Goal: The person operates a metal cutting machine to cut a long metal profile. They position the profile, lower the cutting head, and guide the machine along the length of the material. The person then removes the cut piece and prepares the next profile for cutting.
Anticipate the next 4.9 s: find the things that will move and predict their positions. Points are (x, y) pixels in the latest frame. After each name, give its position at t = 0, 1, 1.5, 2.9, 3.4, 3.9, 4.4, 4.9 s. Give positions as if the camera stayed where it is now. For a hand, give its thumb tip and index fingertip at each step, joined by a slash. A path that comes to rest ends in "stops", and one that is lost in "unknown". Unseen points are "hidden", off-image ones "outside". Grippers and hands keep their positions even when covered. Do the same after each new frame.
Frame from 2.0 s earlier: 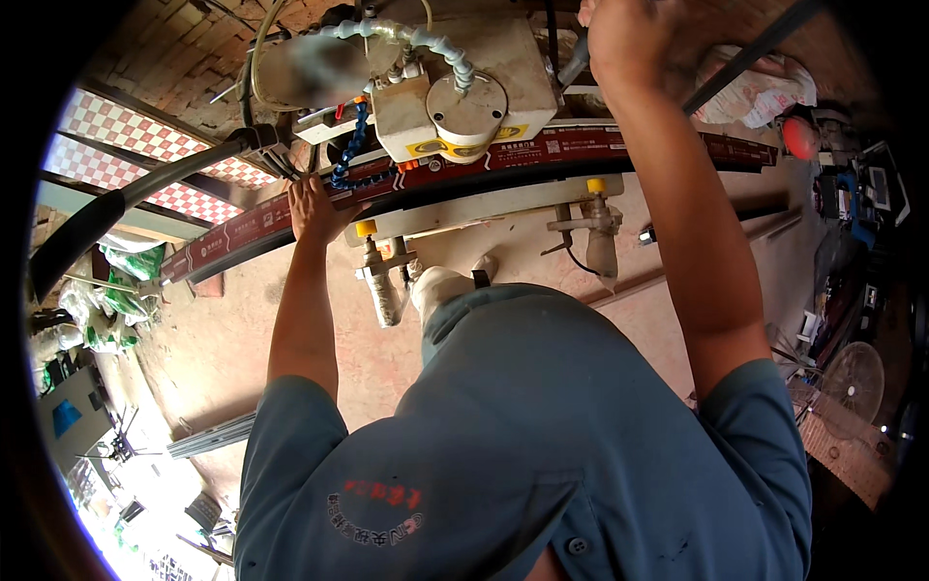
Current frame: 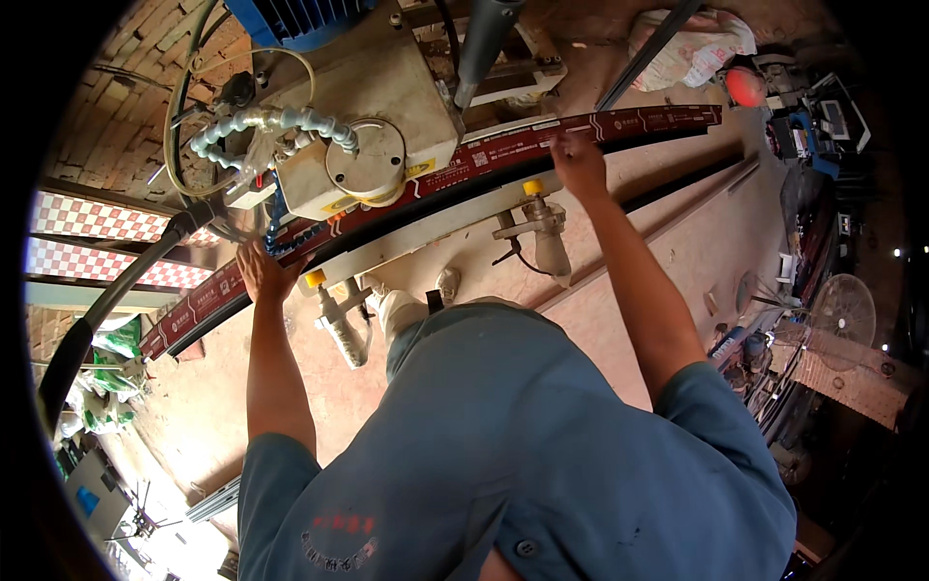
long red metal profile: (399, 196) (369, 211) (392, 200) (392, 211) (388, 215) (386, 214) (384, 206) (373, 215)
left hand: (306, 257)/(258, 235) (308, 261)/(255, 236) (325, 287)/(289, 271) (372, 230)/(356, 208) (370, 228)/(352, 203) (369, 229)/(352, 208) (365, 230)/(349, 205) (345, 318)/(307, 301)
right hand: (557, 132)/(561, 128) (521, 172)/(537, 139) (532, 238)/(540, 241) (540, 248)/(543, 247) (537, 248)/(543, 248) (537, 247)/(545, 247) (525, 238)/(551, 223) (509, 215)/(527, 190)

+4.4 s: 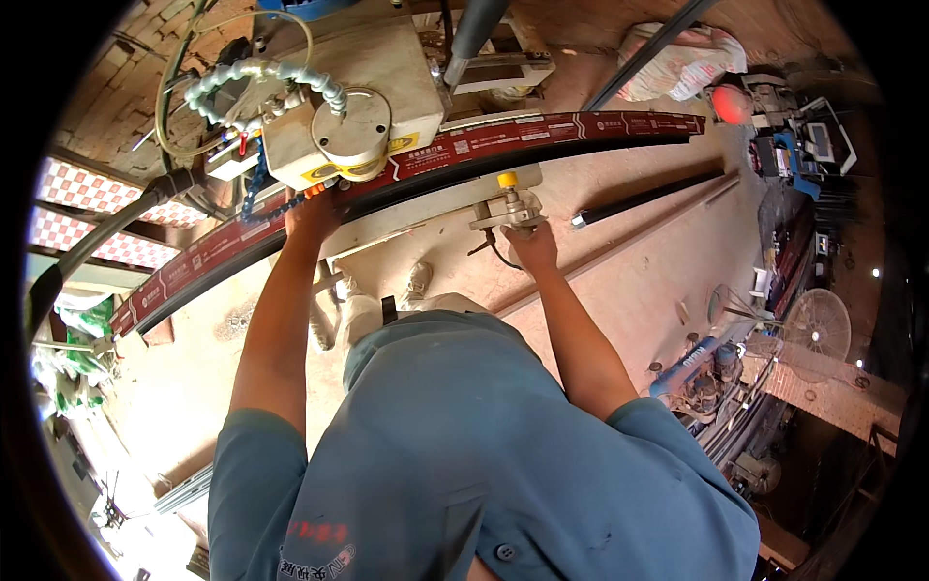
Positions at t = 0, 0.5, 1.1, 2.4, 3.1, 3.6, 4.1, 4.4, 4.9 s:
long red metal profile: (366, 186) (354, 192) (349, 192) (331, 195) (326, 198) (325, 196) (326, 192) (327, 192) (306, 199)
left hand: (344, 209)/(330, 183) (316, 296)/(279, 275) (303, 383)/(272, 378) (282, 268)/(282, 262) (291, 239)/(289, 233) (291, 236)/(289, 231) (283, 239)/(283, 234) (272, 283)/(286, 281) (278, 425)/(273, 419)
right hand: (504, 230)/(530, 217) (490, 204)/(510, 180) (318, 246)/(305, 225) (288, 175)/(306, 175) (285, 180)/(298, 180) (286, 177)/(301, 178) (288, 175)/(304, 173) (286, 175)/(301, 172) (275, 190)/(282, 168)

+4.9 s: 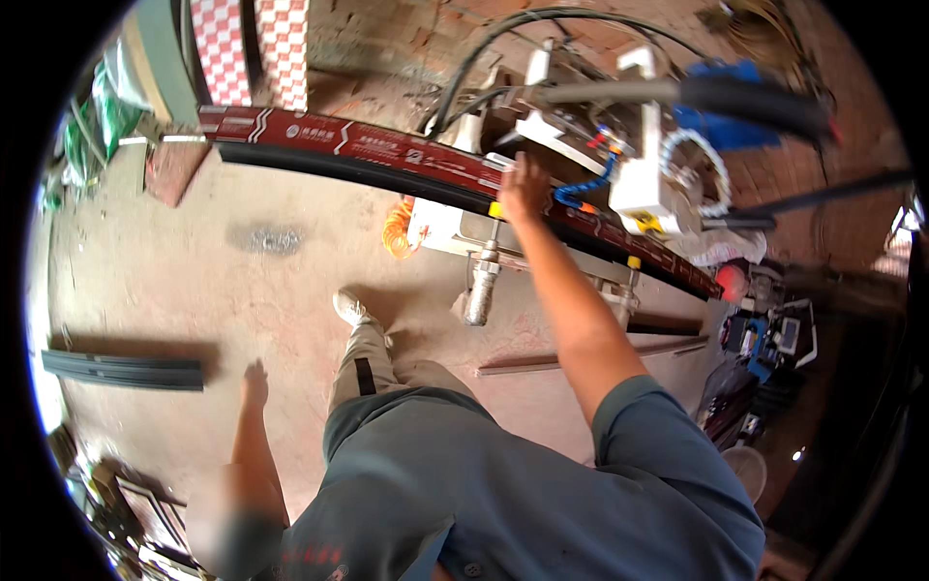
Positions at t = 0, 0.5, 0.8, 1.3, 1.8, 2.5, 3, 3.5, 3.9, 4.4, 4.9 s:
long red metal profile: (520, 193) (237, 96) stops
sliding metal stop block: (151, 134) (151, 134) (151, 134) (151, 134) (158, 132) (160, 146) (167, 122) (169, 123) (172, 121) (179, 120) (183, 122)
left hand: (267, 368)/(263, 357) (271, 380)/(262, 371) (206, 308)/(198, 299) (164, 169)/(152, 139) (168, 158)/(178, 126) (166, 164)/(171, 148) (178, 162)/(177, 158) (179, 163)/(182, 156) (183, 162)/(184, 155) (190, 164)/(193, 155) (191, 166)/(202, 155)
right hand: (511, 167)/(522, 156) (424, 376)/(425, 360) (401, 366)/(402, 361) (278, 294)/(288, 285) (183, 238)/(200, 231) (163, 180)/(163, 183) (157, 171)/(164, 171) (160, 173)/(171, 170) (162, 166)/(166, 170) (163, 166)/(168, 160) (168, 167)/(173, 156)

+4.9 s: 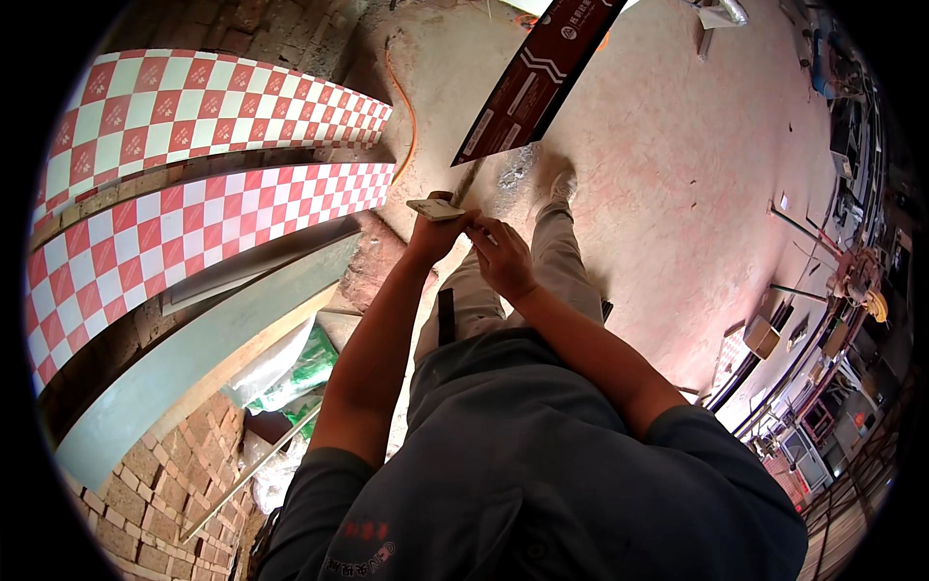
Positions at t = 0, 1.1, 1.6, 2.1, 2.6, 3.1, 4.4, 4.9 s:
sliding metal stop block: (437, 209) (460, 177) (459, 176) stops
left hand: (476, 215)/(459, 202) (496, 179)/(485, 168) (497, 177)/(485, 174) (490, 181)/(481, 168) (491, 179)/(484, 172) (490, 181)/(477, 175) (543, 249)/(530, 229) (751, 117)/(756, 98)
right hand: (479, 243)/(471, 232) (499, 210)/(496, 195) (494, 210)/(497, 193) (497, 205)/(499, 195) (493, 201)/(506, 185) (490, 195)/(489, 199) (668, 246)/(666, 246) (717, 198)/(715, 196)

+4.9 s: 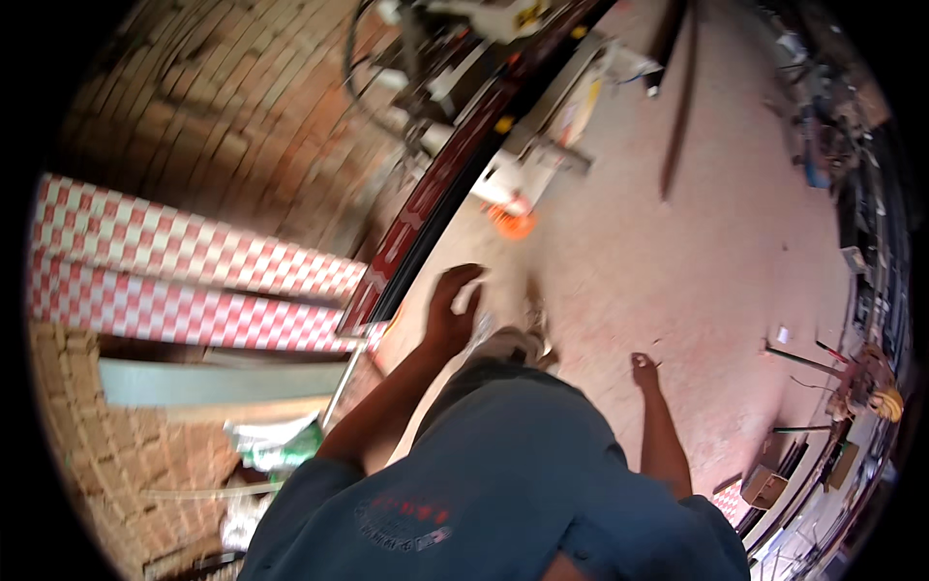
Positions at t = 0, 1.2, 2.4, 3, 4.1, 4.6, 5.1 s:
long red metal profile: (486, 113) (486, 113) (518, 103) (517, 88) (523, 48) stops
router cutting head with handle: hidden (501, 17) (501, 17) (501, 17) outside stops
long lever with black grip: hidden (388, 34) (388, 34) (388, 34) outside outside outside
left hand: (478, 289)/(479, 272) (509, 77)/(467, 82) (499, 89)/(501, 102) (485, 99)/(490, 110) outside outside outside
right hand: (632, 357)/(635, 355) (638, 45)/(633, 45) (622, 80)/(619, 81) (623, 77)/(621, 79) outside outside outside

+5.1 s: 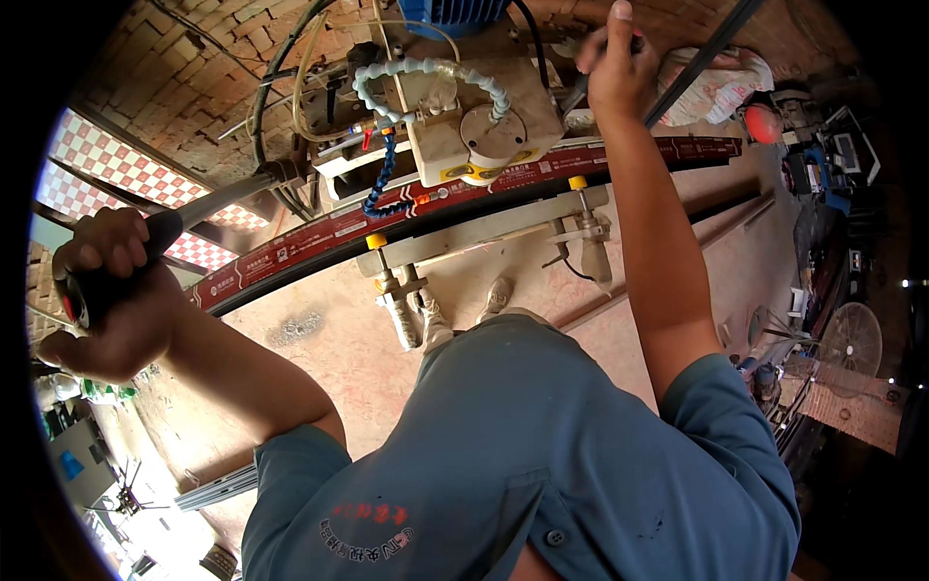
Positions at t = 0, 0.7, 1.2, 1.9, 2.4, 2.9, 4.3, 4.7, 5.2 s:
left hand: (59, 356)/(90, 257) (59, 358)/(93, 253) (70, 400)/(86, 274) (66, 386)/(87, 264) (68, 391)/(87, 272) (73, 289)/(108, 300) (79, 242)/(110, 285) (81, 261)/(122, 292) (86, 271)/(122, 302)
right hand: (628, 9)/(603, 39) (642, 13)/(612, 52) (631, 16)/(603, 54) (646, 20)/(624, 54) outside/(607, 35) (624, 4)/(623, 35) (610, 16)/(617, 50) (613, 17)/(621, 48) (614, 18)/(617, 42)

